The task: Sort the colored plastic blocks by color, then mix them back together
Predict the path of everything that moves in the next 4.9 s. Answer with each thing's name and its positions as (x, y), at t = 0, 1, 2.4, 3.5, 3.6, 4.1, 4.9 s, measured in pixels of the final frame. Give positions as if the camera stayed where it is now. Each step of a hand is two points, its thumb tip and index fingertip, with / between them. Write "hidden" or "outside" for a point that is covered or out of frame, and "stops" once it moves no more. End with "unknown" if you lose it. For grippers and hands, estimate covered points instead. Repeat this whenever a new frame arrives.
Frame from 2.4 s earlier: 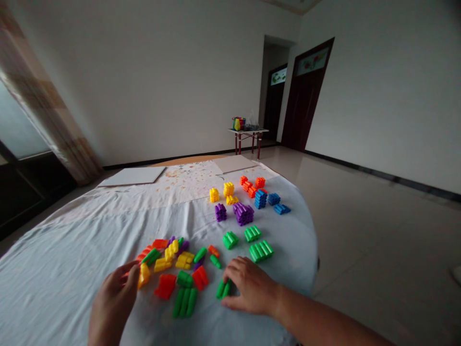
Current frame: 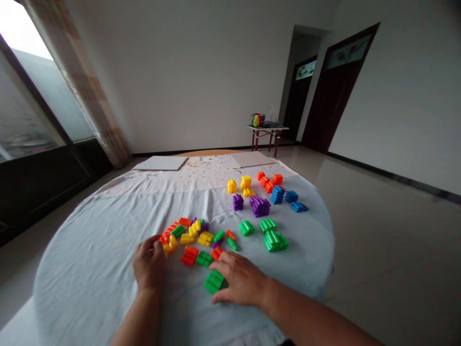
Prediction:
green three-tube block: (214, 282) (268, 220) stops
green two-tube block: (204, 259) (204, 259) (208, 269) (281, 236) (281, 237) (281, 237) hidden
right hand: (212, 310)/(209, 272) (274, 225)/(264, 215) (201, 284)/(206, 261) (292, 245)/(272, 228) (292, 241)/(273, 225) (226, 239)/(214, 236) (229, 237)/(213, 234)

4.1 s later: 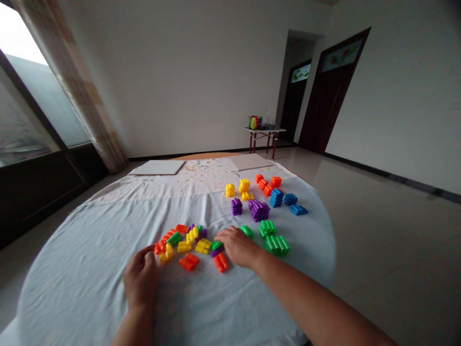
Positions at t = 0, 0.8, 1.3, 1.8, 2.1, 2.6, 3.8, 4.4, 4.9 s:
green two-tube block: (217, 245) (217, 245) (216, 248) (252, 225) (272, 237) (272, 238) hidden (272, 245) (272, 245)
orange two-tube block: (221, 262) (221, 262) (221, 262) (221, 262) (221, 262) (221, 262) (221, 262) (200, 260) (203, 261)
orange single-tube block: (231, 241) (231, 241) (231, 241) (231, 241) (231, 241) (231, 241) (230, 243) (208, 242) (209, 241)
green single-tube block: (231, 252) (231, 252) (231, 252) (231, 252) (231, 252) (231, 252) (231, 252) (200, 246) (207, 248)
purple single-tube block: (216, 252) (216, 252) (216, 252) (216, 252) (216, 252) (216, 252) (216, 252) (190, 265) (198, 269)
right hand: (225, 246)/(213, 243) (228, 244)/(212, 241) (222, 252)/(211, 248) (256, 234)/(248, 220) (279, 244)/(269, 233) (281, 246)/(270, 234) (233, 240)/(231, 243) (208, 249)/(204, 235) (218, 254)/(210, 248)

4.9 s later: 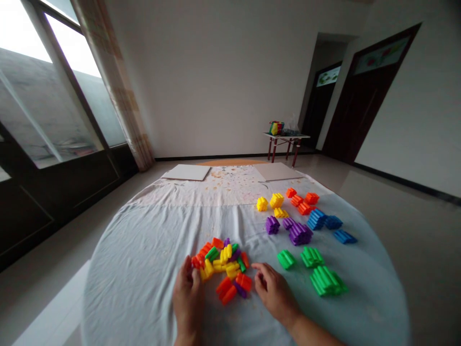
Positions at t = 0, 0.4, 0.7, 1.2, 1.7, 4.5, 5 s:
yellow two-tube block: (206, 270) (208, 275) (210, 279) stops
orange three-tube block: (205, 251) (205, 251) (205, 251) (205, 251) (208, 246) (322, 193) (311, 192)
small orange block: (197, 261) (216, 262) stops
left hand: (196, 268)/(191, 258) (216, 266)/(214, 258) (197, 251)/(198, 250) (186, 256)/(188, 251) (183, 259)/(182, 252) unknown
right hand: (260, 277)/(251, 268) (261, 278)/(251, 271) (260, 277)/(252, 271) (221, 260)/(212, 255) (206, 254)/(204, 243) (324, 199)/(317, 194) (316, 194)/(308, 190)

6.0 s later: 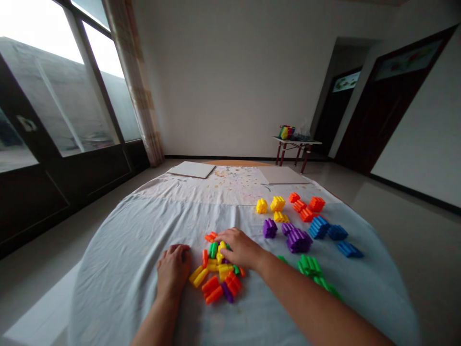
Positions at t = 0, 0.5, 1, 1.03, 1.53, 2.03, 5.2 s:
orange ridged block: (211, 237) (219, 237) (221, 228) (222, 226) (233, 230) (243, 231) (265, 232)
right hand: (220, 250)/(213, 243) (220, 245)/(221, 242) (220, 230)/(215, 225) (220, 229)/(216, 224) (236, 225)/(233, 221) (243, 228)/(244, 225) (268, 245)/(259, 229)

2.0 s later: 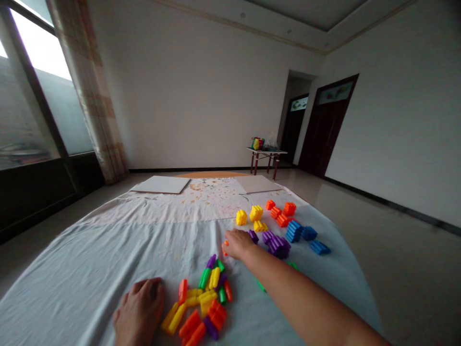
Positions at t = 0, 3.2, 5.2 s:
orange ridged block: (225, 249) (248, 247) hidden
right hand: (225, 246)/(226, 243) (252, 261)/(242, 245) (289, 221)/(279, 213)

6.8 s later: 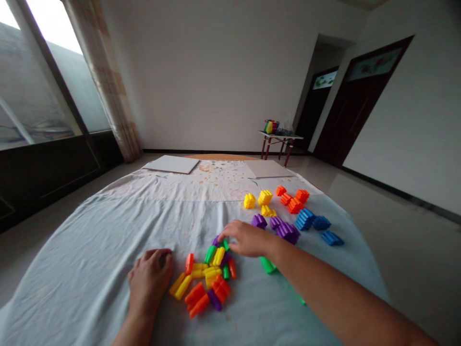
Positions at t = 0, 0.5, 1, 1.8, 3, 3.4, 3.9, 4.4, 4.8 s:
yellow three-tube block: (218, 257) (224, 273) (232, 289) (241, 297) (265, 191) stops
yellow ridged block: (212, 275) (212, 275) (212, 275) (212, 275) (212, 275) (212, 275) (212, 275) (222, 276) (230, 277)
yellow two-tube block: (199, 270) (199, 270) (199, 270) (199, 270) (199, 270) (199, 270) (199, 270) (208, 274) (216, 278)
small orange block: (189, 263) (189, 263) (189, 263) (189, 263) (189, 263) (189, 263) (189, 263) (202, 264) (213, 265)
right hand: (232, 241)/(222, 240) (227, 289)/(223, 277) (230, 302)/(222, 278) (246, 307)/(230, 285) (272, 193)/(263, 184) (269, 196)/(261, 190) (244, 204)/(235, 197) (188, 301)/(184, 281) (232, 268)/(217, 266)

